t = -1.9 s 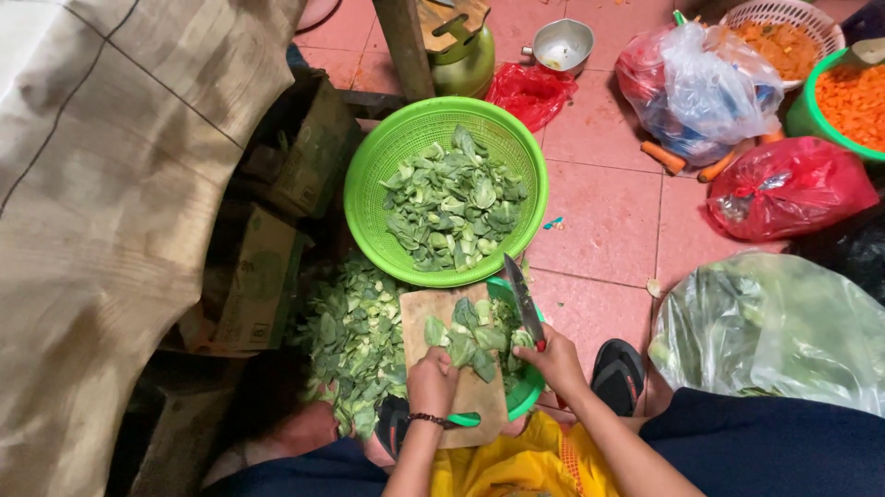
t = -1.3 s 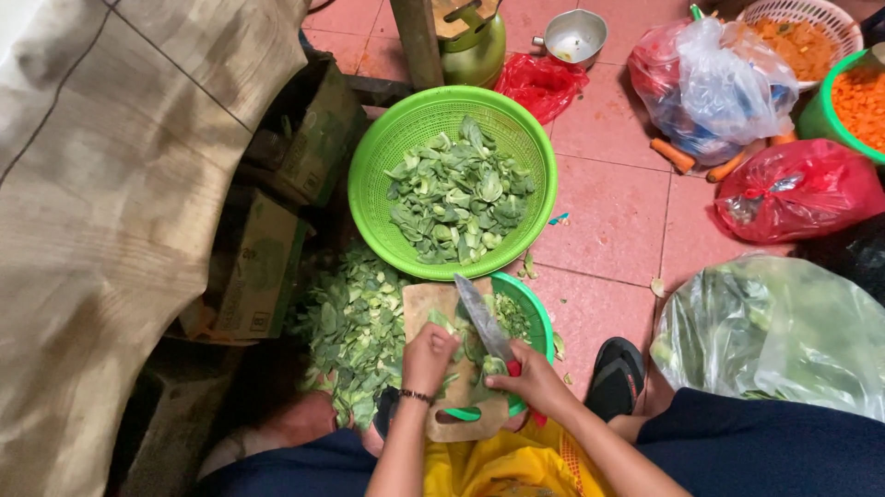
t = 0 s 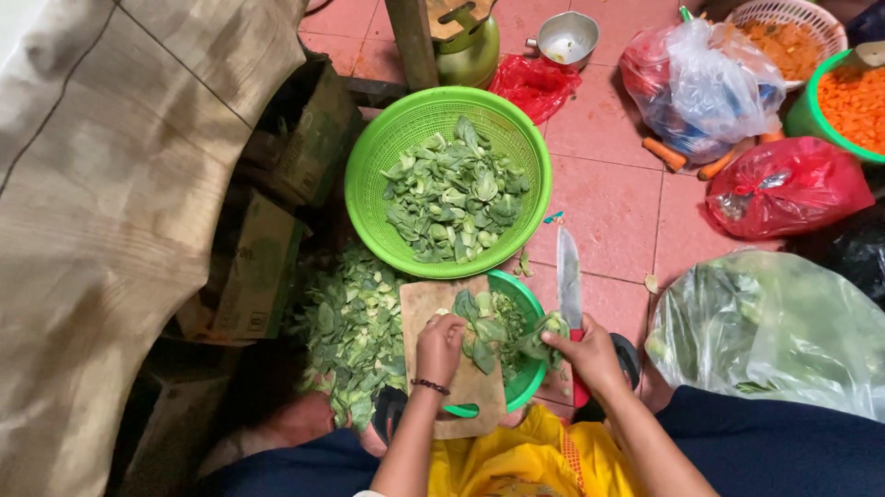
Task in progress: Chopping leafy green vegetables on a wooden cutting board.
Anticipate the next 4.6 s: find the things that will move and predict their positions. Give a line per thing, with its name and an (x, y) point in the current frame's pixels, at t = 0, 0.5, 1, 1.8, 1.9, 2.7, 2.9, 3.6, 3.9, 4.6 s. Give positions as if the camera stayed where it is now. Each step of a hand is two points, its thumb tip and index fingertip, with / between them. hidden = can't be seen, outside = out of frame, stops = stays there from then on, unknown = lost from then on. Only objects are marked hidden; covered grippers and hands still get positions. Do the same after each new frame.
red-handled kitchen knife: (571, 304) (530, 328) (510, 328) (504, 343) (499, 339) (500, 339) (504, 334) (499, 334) (466, 385) (499, 357)
bunch of leafy greens: (545, 338) (520, 361) (499, 372) (501, 386) (497, 384) (494, 383) (488, 375) (476, 356) (400, 349) (462, 359)
left hand: (466, 334)/(469, 327) (471, 340)/(463, 336) (484, 368)/(488, 347) (459, 352)/(457, 351) (468, 356)/(466, 355) (445, 345)/(435, 332) (475, 357)/(474, 345) (469, 364)/(464, 336) (398, 359)/(388, 336) (454, 363)/(452, 350)
right hand: (542, 339)/(546, 327) (516, 364)/(513, 344) (501, 369)/(496, 349) (497, 385)/(502, 371) (494, 382)/(498, 367) (491, 383)/(492, 360) (489, 378)/(488, 345) (486, 371)/(486, 345) (494, 403)/(492, 395) (523, 391)/(525, 370)

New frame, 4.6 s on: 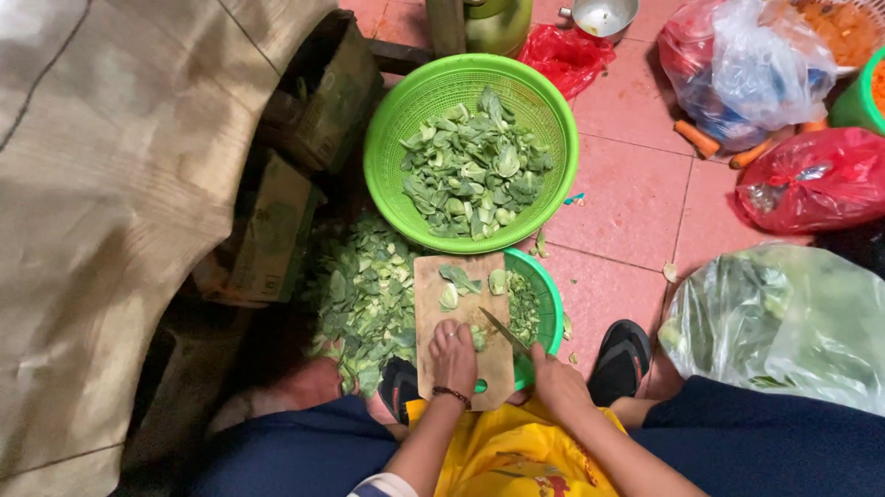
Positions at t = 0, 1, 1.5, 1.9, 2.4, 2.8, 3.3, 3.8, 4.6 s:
red-handled kitchen knife: (512, 338) (508, 340) (508, 339) (506, 334) (501, 341) (504, 330) (494, 336) (495, 342) (489, 332)
left hand: (466, 340)/(465, 328) (491, 333)/(483, 321) (487, 329)/(483, 320) (486, 328)/(482, 322) (483, 327)/(478, 321) (479, 328)/(475, 320) (479, 328)/(474, 319) (473, 336)/(473, 328) (473, 339)/(472, 328)
right hand: (534, 373)/(537, 353) (544, 380)/(539, 366) (544, 379)/(535, 360) (530, 371)/(528, 350) (534, 374)/(528, 358) (526, 375)/(527, 348) (521, 372)/(515, 341) (531, 378)/(524, 360) (504, 391)/(516, 353)

